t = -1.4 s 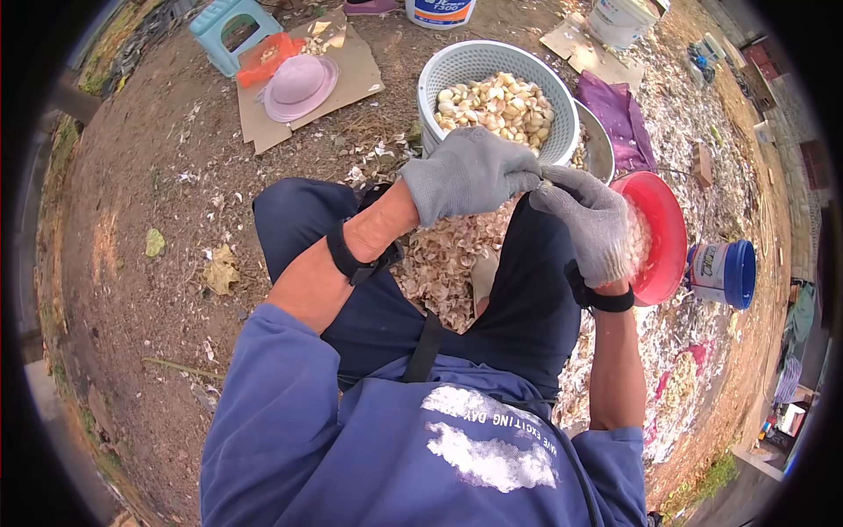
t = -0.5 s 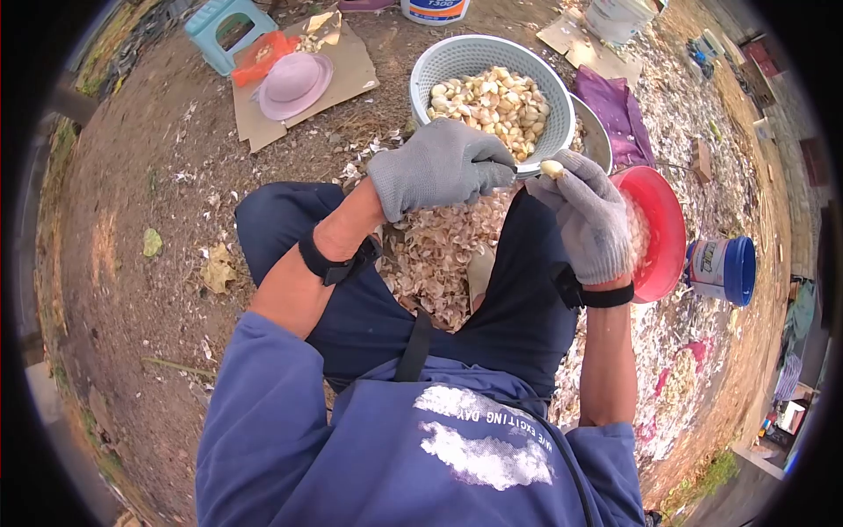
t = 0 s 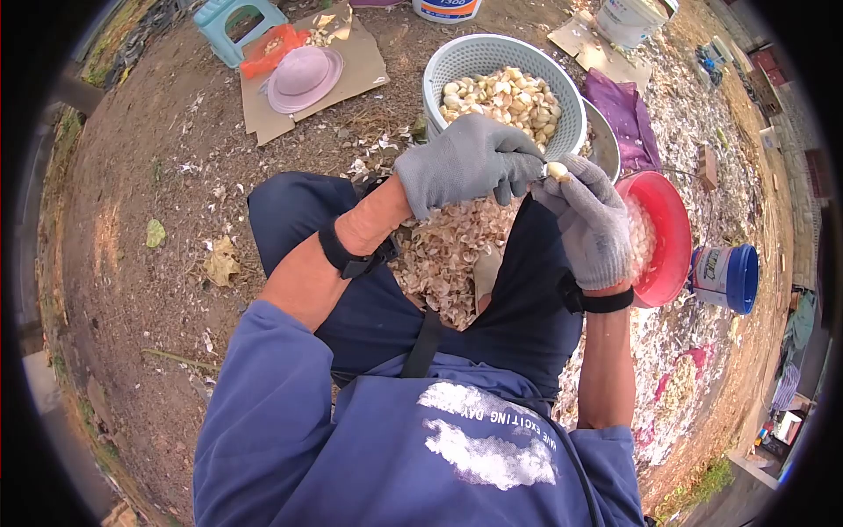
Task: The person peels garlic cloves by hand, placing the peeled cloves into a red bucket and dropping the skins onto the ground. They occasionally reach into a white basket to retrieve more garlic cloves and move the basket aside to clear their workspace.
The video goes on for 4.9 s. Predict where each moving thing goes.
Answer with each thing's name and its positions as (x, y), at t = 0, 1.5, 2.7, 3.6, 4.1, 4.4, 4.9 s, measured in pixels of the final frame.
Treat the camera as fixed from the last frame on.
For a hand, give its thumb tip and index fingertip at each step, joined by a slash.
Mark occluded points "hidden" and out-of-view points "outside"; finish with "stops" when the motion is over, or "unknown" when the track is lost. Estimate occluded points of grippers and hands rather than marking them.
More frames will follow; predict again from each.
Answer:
right hand: (573, 180)/(566, 159) (543, 191)/(552, 170) (547, 193)/(554, 168) (543, 186)/(552, 165) (541, 188)/(549, 168) (547, 189)/(550, 166) (555, 182)/(547, 168)

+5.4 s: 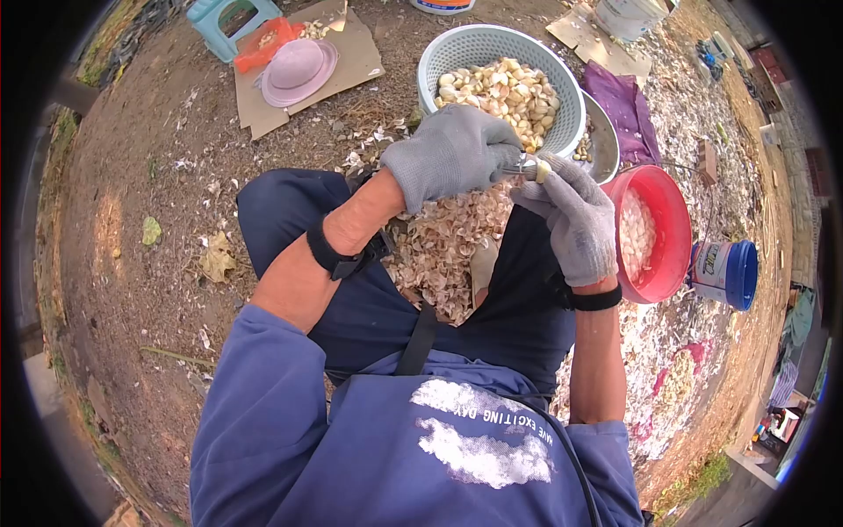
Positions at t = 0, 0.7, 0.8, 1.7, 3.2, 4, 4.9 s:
left hand: (510, 156)/(511, 150) (516, 170)/(516, 170) (516, 170)/(516, 170) (523, 166)/(524, 161) (467, 201)/(472, 194) (478, 195)/(468, 189) (491, 140)/(482, 133)
right hand: (553, 176)/(543, 160) (544, 180)/(534, 162) (544, 181)/(534, 164) (562, 166)/(551, 155) (523, 128)/(516, 118) (520, 138)/(515, 132) (537, 107)/(525, 105)

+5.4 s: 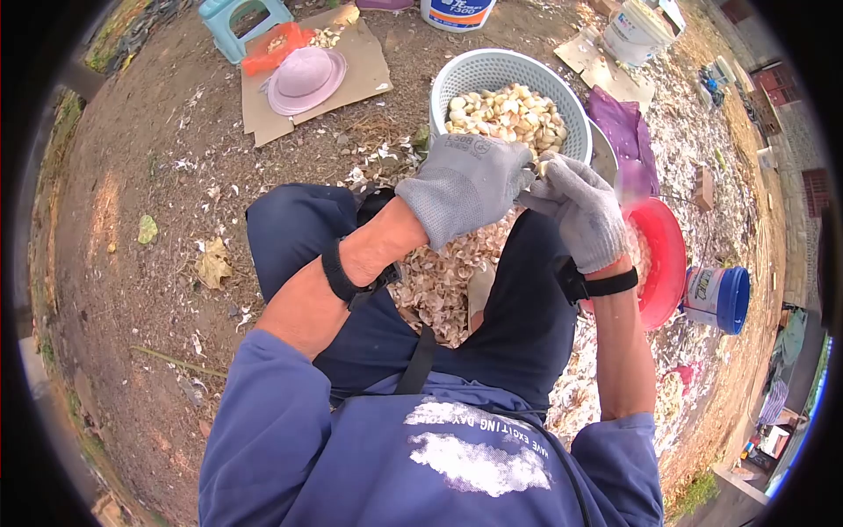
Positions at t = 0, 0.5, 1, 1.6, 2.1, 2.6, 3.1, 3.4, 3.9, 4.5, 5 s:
small metal peeling knife: hidden hidden hidden hidden hidden hidden hidden hidden (533, 177) (528, 194) (522, 197)
garlic clove: (543, 165) (536, 166) (541, 178) (533, 172) (536, 177) (538, 182) (567, 176) (562, 179) (548, 176) (547, 187) (542, 191)
left hand: (521, 188)/(515, 162) (508, 183)/(512, 161) (517, 184)/(521, 166) (514, 171)/(514, 158) (516, 165)/(514, 153) (521, 184)/(522, 172) (490, 174)/(486, 163) (512, 190)/(511, 179) (529, 169)/(528, 169) (527, 184)/(528, 175) (525, 183)/(529, 175)
right hand: (559, 166)/(543, 159) (549, 171)/(537, 165) (557, 177)/(544, 169) (542, 175)/(534, 162) (572, 186)/(582, 158) (543, 188)/(545, 177) (582, 187)/(578, 167) (573, 192)/(570, 172) (554, 191)/(556, 167) (553, 196)/(549, 177) (563, 197)/(545, 180)

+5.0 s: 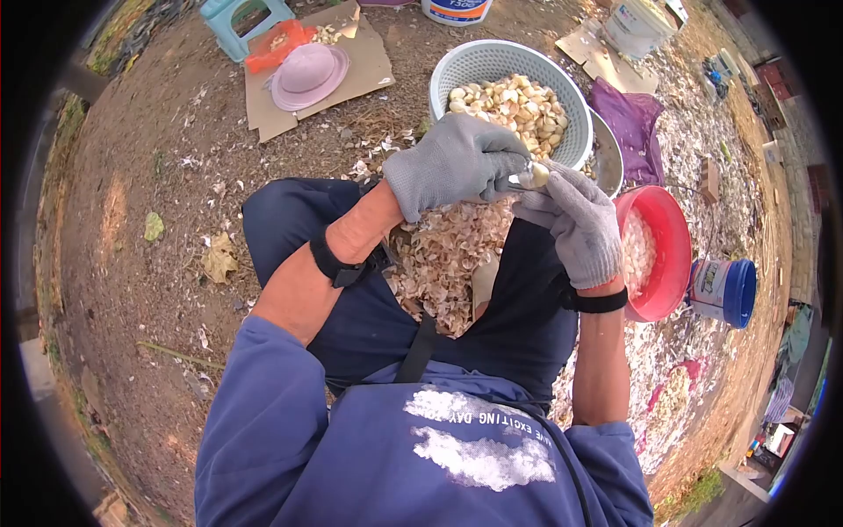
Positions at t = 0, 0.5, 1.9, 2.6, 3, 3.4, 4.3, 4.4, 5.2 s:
small metal peeling knife: (519, 180) (523, 185) (515, 181) (525, 186) (527, 189) (531, 191) (488, 175) hidden hidden
garlic clove: (539, 174) (537, 183) (543, 182) (537, 192) (539, 194) (543, 194) hidden hidden hidden
left hand: (521, 166)/(525, 159) (518, 175)/(515, 160) (509, 166)/(507, 153) (517, 183)/(517, 182) (519, 186)/(520, 181) (525, 185)/(526, 186) (478, 182)/(478, 181) (447, 220)/(452, 202) (353, 284)/(346, 286)
right hand: (560, 179)/(542, 163) (549, 184)/(538, 168) (554, 185)/(544, 174) (548, 193)/(537, 179) (550, 197)/(539, 183) (556, 199)/(541, 185) (534, 188)/(529, 176) (532, 181)/(527, 169) (497, 191)/(492, 179)

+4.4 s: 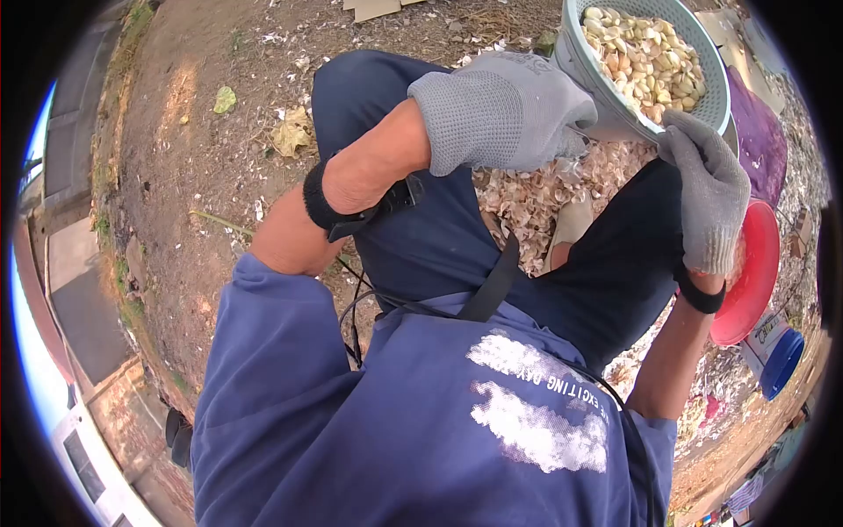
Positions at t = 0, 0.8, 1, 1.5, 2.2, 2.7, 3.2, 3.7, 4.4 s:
small metal peeling knife: hidden hidden hidden hidden hidden (521, 58) (690, 150) hidden hidden
garlic clove: hidden hidden hidden hidden (415, 140) (591, 152) (692, 212) hidden hidden
left hand: (576, 132)/(585, 114) (432, 181)/(424, 181) (442, 183)/(435, 185) (454, 186)/(451, 182) (404, 135)/(416, 139) (574, 130)/(567, 121) (696, 210)/(688, 176) (744, 43)/(709, 69) outside/(639, 5)
right hand: (677, 131)/(673, 115) (635, 125)/(630, 109) (635, 127)/(632, 116) (642, 123)/(640, 114) (664, 128)/(660, 111) (576, 189)/(592, 134) (690, 227)/(687, 204) (758, 284)/(764, 277) (678, 110)/(673, 97)

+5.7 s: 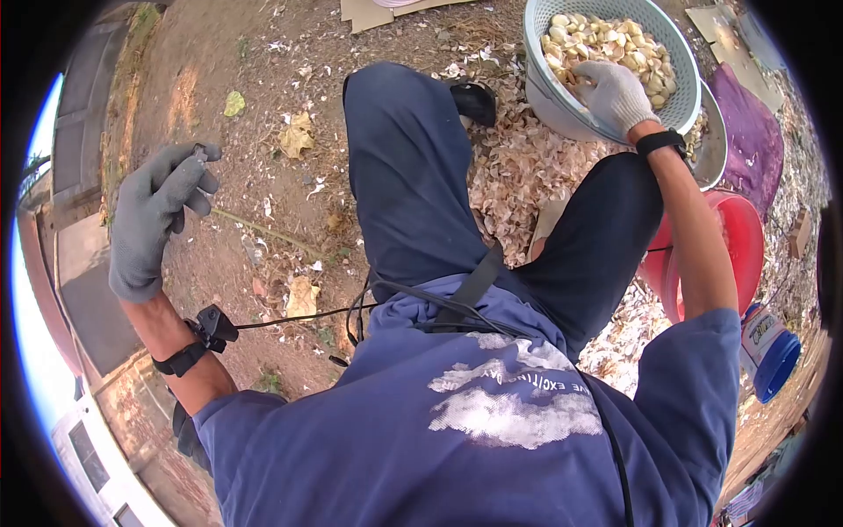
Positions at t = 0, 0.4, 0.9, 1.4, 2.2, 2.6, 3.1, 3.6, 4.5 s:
small metal peeling knife: (200, 154) (202, 163) hidden hidden hidden hidden hidden (589, 121) (595, 118)
garlic clove: hidden hidden hidden hidden (632, 92) (635, 115) (620, 115) (610, 116) (619, 118)
left hand: (193, 153)/(208, 151) (199, 167)/(213, 167) outside/(571, 4) (590, 40)/(576, 51) (596, 88)/(589, 77) (612, 110)/(605, 98) (603, 111)/(601, 100) (592, 102)/(591, 100) (596, 106)/(593, 100)
right hand: (582, 80)/(578, 68) (564, 73)/(562, 62) (574, 91)/(563, 76) (583, 89)/(581, 84) (635, 98)/(628, 81) (638, 123)/(634, 105) (624, 126)/(622, 105) (618, 122)/(612, 100) (629, 123)/(622, 103)

